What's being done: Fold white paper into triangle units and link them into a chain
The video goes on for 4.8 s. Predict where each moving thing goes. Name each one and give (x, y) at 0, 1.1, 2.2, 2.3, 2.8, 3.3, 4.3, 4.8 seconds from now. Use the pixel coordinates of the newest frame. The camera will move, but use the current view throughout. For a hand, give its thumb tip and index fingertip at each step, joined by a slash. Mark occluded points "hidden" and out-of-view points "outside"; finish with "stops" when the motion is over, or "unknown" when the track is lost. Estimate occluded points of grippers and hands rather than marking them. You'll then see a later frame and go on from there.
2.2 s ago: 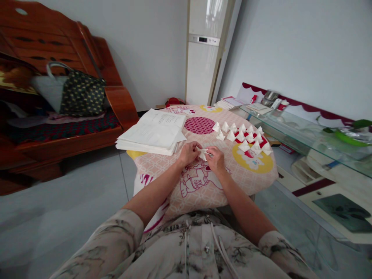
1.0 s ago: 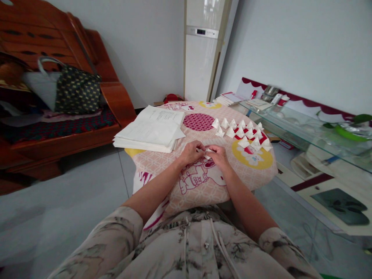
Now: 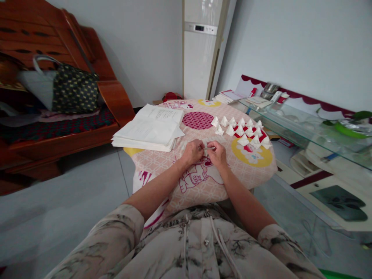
folded white paper triangle: (206, 150) (208, 150) (207, 150) (207, 151) (207, 152) (207, 152) (205, 151) (218, 143)
right hand: (209, 151)/(208, 148) (212, 146)/(210, 148) (212, 149)/(213, 155) (213, 150)/(214, 155) (213, 150)/(214, 156) (212, 150)/(212, 155) (217, 149)/(211, 145) (226, 146)/(221, 146)

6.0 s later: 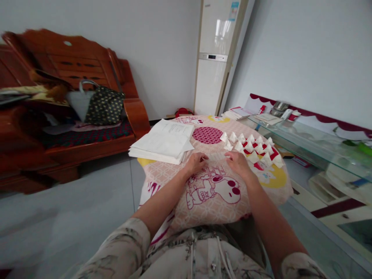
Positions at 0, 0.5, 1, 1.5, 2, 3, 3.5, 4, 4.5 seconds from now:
small white paper sheet: (188, 146) (188, 146) (186, 142) (188, 145) (186, 144) (200, 148) (204, 150) stops
left hand: (204, 162)/(207, 160) (187, 150)/(188, 147) (185, 147)/(183, 148) (186, 150)/(184, 147) (183, 146)/(183, 147) (203, 156)/(205, 158) (207, 161)/(208, 162) stops
right hand: (227, 160)/(224, 157) (222, 163)/(220, 164) stops

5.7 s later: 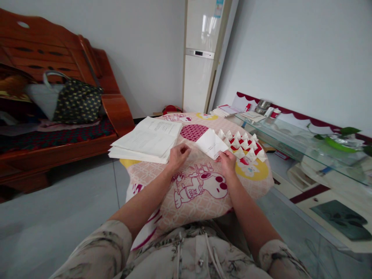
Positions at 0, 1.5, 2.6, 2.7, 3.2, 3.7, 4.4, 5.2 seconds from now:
small white paper sheet: (212, 144) (210, 156) (205, 156) (204, 156) stops
left hand: (191, 151)/(191, 153) (193, 159)/(202, 156) (194, 156)/(192, 162) (193, 155)/(192, 161) (193, 156)/(192, 158) (193, 158)/(192, 160) (193, 159)/(192, 163) (194, 158)/(191, 164)
right hand: (218, 151)/(217, 155) (217, 155)/(216, 147) (214, 156)/(214, 160) (213, 156)/(213, 160) (214, 157)/(214, 160) (215, 159)/(214, 162) stops

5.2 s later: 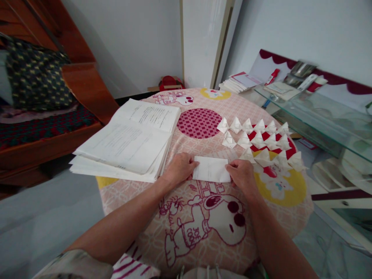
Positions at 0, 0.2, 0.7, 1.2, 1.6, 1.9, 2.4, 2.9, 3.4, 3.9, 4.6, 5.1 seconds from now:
small white paper sheet: (211, 169) (211, 169) (212, 169) (213, 168) (212, 167) (212, 168) (213, 168) (212, 167) (209, 168) (211, 167) (200, 154) (201, 158)
left hand: (197, 163)/(194, 171) (196, 162)/(191, 166) (204, 164)/(208, 166) (205, 175)/(216, 170) (206, 176)/(217, 171) (205, 176)/(215, 171) (205, 176)/(216, 169) (202, 178)/(214, 181) (189, 175)/(192, 181) (196, 177)/(210, 174) (191, 163)/(194, 165) (195, 158)/(191, 161)
right hand: (227, 167)/(226, 172) (227, 166)/(226, 172) (227, 166)/(226, 171) (228, 166)/(228, 171) (221, 174)/(219, 176) (217, 177)/(217, 180) (231, 180)/(232, 184) (220, 169)/(218, 171) (220, 169)/(217, 170) (219, 166)/(217, 169) (206, 165)/(204, 168) (204, 169)/(204, 176)

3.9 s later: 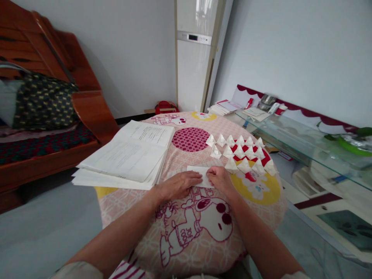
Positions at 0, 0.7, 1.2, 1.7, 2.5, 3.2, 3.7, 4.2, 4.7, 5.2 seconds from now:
small white paper sheet: (202, 176) (192, 165) (193, 168) (194, 169) (196, 170) stops
left hand: (189, 187)/(202, 183) (184, 173)/(187, 175) (187, 168)/(184, 171) (187, 169)/(186, 171) unknown
right hand: (209, 175)/(207, 178) (198, 175)/(196, 178) (196, 179)/(196, 185) (199, 178)/(199, 184) (202, 179)/(201, 182) (204, 174)/(204, 164) (204, 175)/(204, 176) (204, 176)/(202, 175) stops

